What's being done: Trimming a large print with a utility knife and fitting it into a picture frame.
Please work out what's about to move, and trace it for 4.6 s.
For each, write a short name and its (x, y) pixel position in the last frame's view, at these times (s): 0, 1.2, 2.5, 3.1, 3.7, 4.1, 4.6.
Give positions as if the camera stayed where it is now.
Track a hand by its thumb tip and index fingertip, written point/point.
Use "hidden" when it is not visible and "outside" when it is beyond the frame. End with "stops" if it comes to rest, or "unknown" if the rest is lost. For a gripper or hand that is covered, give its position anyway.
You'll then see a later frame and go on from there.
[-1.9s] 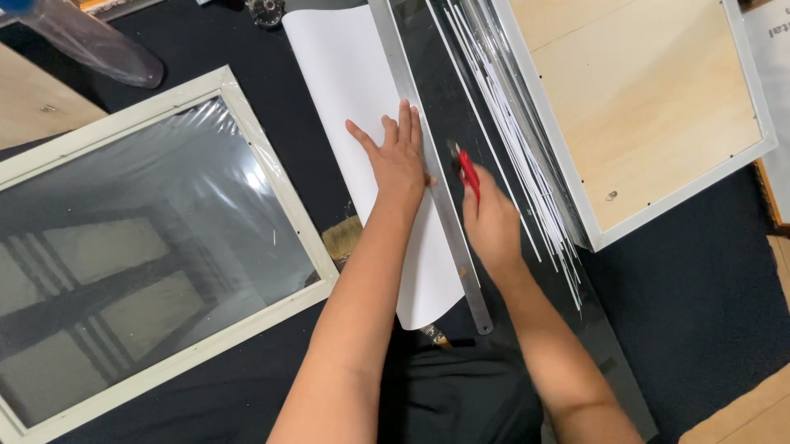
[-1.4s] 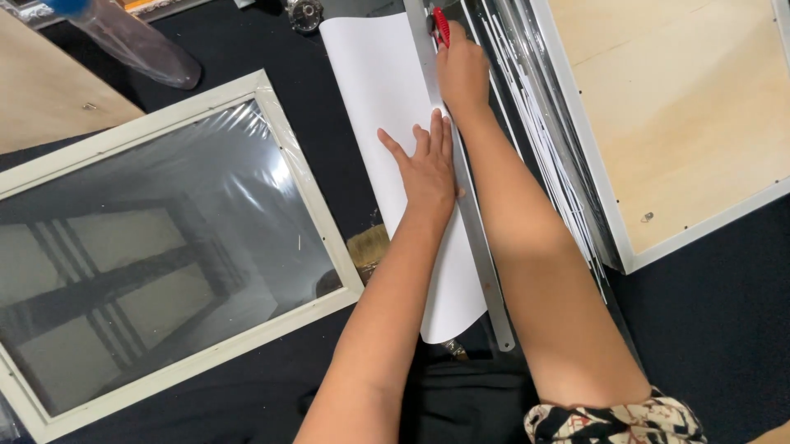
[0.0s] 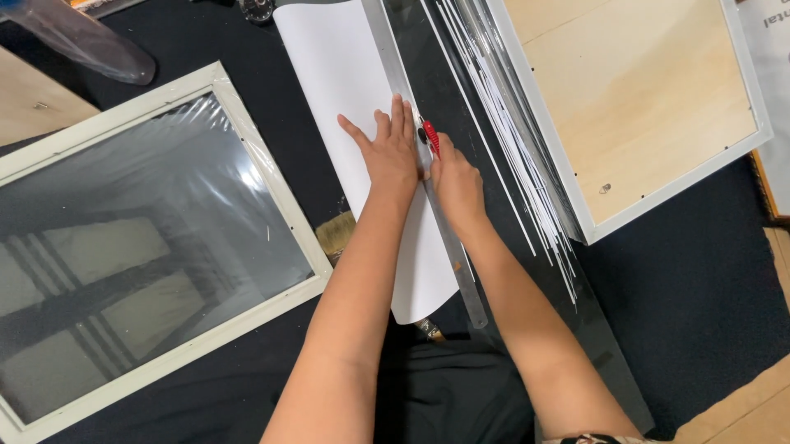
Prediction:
red utility knife: (431, 137) (444, 53) (469, 178) (470, 178) (459, 205) (456, 204) (459, 217)
left hand: (398, 149)/(408, 106) (431, 175)/(410, 104) (429, 192)/(426, 154) (450, 230)/(436, 176) (437, 213)/(436, 176) (435, 212)/(436, 176) (430, 214)/(435, 176)
right hand: (439, 159)/(439, 137) (428, 96)/(453, 55) (449, 219)/(478, 180) (452, 218)/(480, 180) (459, 221)/(462, 202) (458, 222)/(461, 203) (463, 237)/(466, 218)

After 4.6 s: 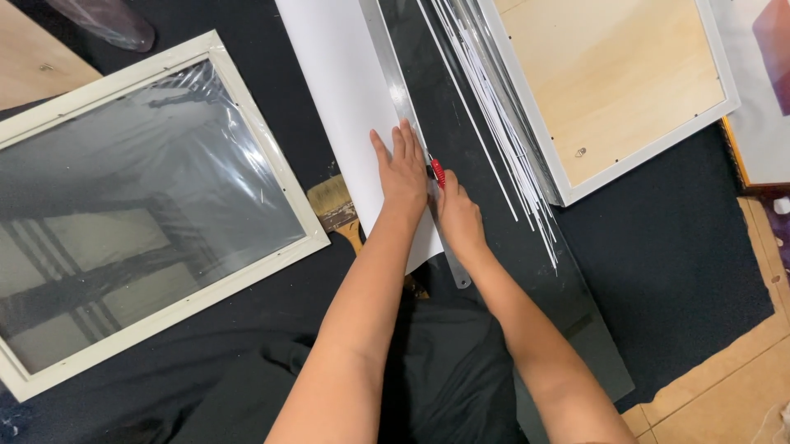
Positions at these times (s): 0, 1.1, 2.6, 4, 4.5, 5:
red utility knife: (438, 173) (453, 208) (436, 155) (461, 230) (468, 249) (468, 250)
left hand: (411, 169)/(415, 133) (426, 200)/(415, 131) (414, 165)/(413, 131) (422, 196)/(413, 130) (420, 193)/(414, 130) (427, 187)/(430, 173)
right hand: (442, 191)/(446, 175) (456, 223)/(460, 210) (435, 171)/(440, 156) (466, 249)/(468, 231) (471, 266)/(474, 248) (471, 267)/(475, 250)

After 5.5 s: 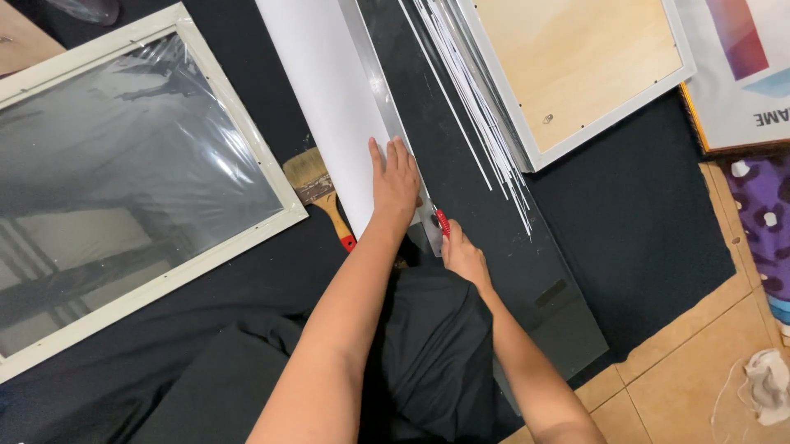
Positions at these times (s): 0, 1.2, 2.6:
red utility knife: (443, 223) (450, 239) (441, 216)
right hand: (447, 239)/(451, 223) (454, 254)/(453, 238) (442, 231)/(447, 215)

